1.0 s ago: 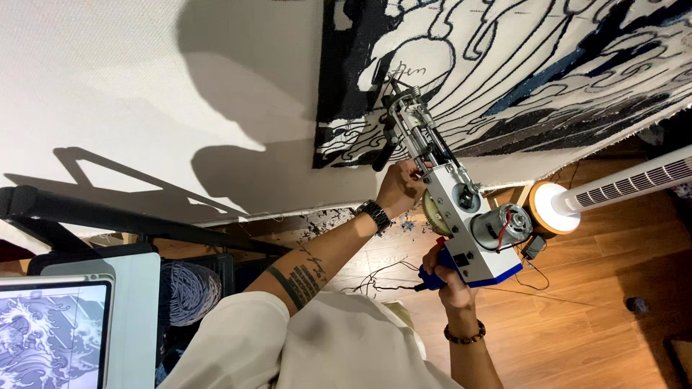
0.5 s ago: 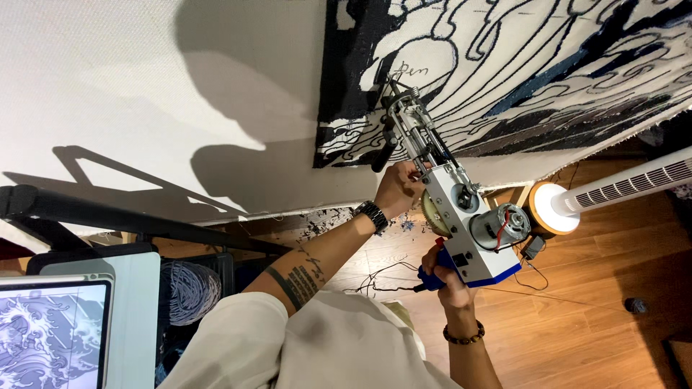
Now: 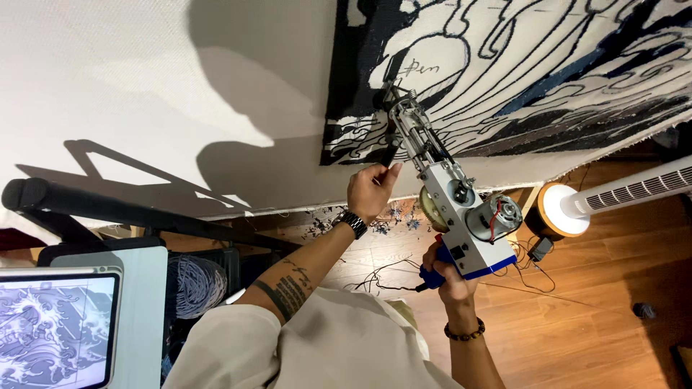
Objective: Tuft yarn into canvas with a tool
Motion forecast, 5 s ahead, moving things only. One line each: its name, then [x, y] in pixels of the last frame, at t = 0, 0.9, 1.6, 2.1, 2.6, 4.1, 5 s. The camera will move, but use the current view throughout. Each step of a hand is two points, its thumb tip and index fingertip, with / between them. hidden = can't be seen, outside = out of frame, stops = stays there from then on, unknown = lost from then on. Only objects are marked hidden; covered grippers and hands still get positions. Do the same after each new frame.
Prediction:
grey and blue tufting gun: [452, 197] [444, 189] [410, 170] [406, 153] [408, 149] [418, 142] [450, 199]
left hand: [399, 166]/[392, 181] [392, 159]/[386, 169] [360, 129]/[349, 127] [349, 101]/[329, 95] [349, 97]/[330, 91] [351, 79]/[332, 75] [376, 85]/[367, 89]
right hand: [433, 263]/[436, 242] [426, 253]/[430, 238] [380, 228]/[397, 217] [379, 210]/[390, 209] [385, 203]/[383, 218] [390, 198]/[389, 194] [424, 263]/[429, 250]

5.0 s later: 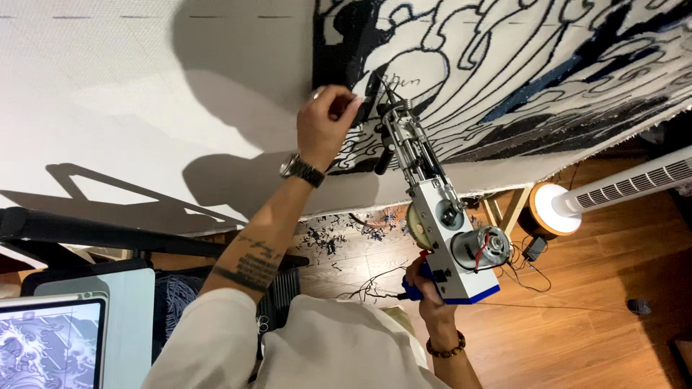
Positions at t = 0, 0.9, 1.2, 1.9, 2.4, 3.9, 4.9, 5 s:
grey and blue tufting gun: [439, 209] [454, 218] [454, 218] [447, 212] [446, 211] [437, 200] [423, 166] [422, 164]
left hand: [360, 99]/[351, 103] [371, 101]/[358, 100] [365, 73]/[353, 79] [422, 183]/[422, 185] [429, 187]/[426, 196] [388, 170]/[374, 158] [369, 136]/[368, 139] [364, 131]/[363, 132]
right hand: [417, 274]/[421, 261] [431, 285]/[436, 267] [432, 288]/[437, 268] [432, 284]/[433, 261] [430, 284]/[431, 277] [421, 273]/[422, 260] [406, 228]/[405, 211] [405, 225]/[403, 204]

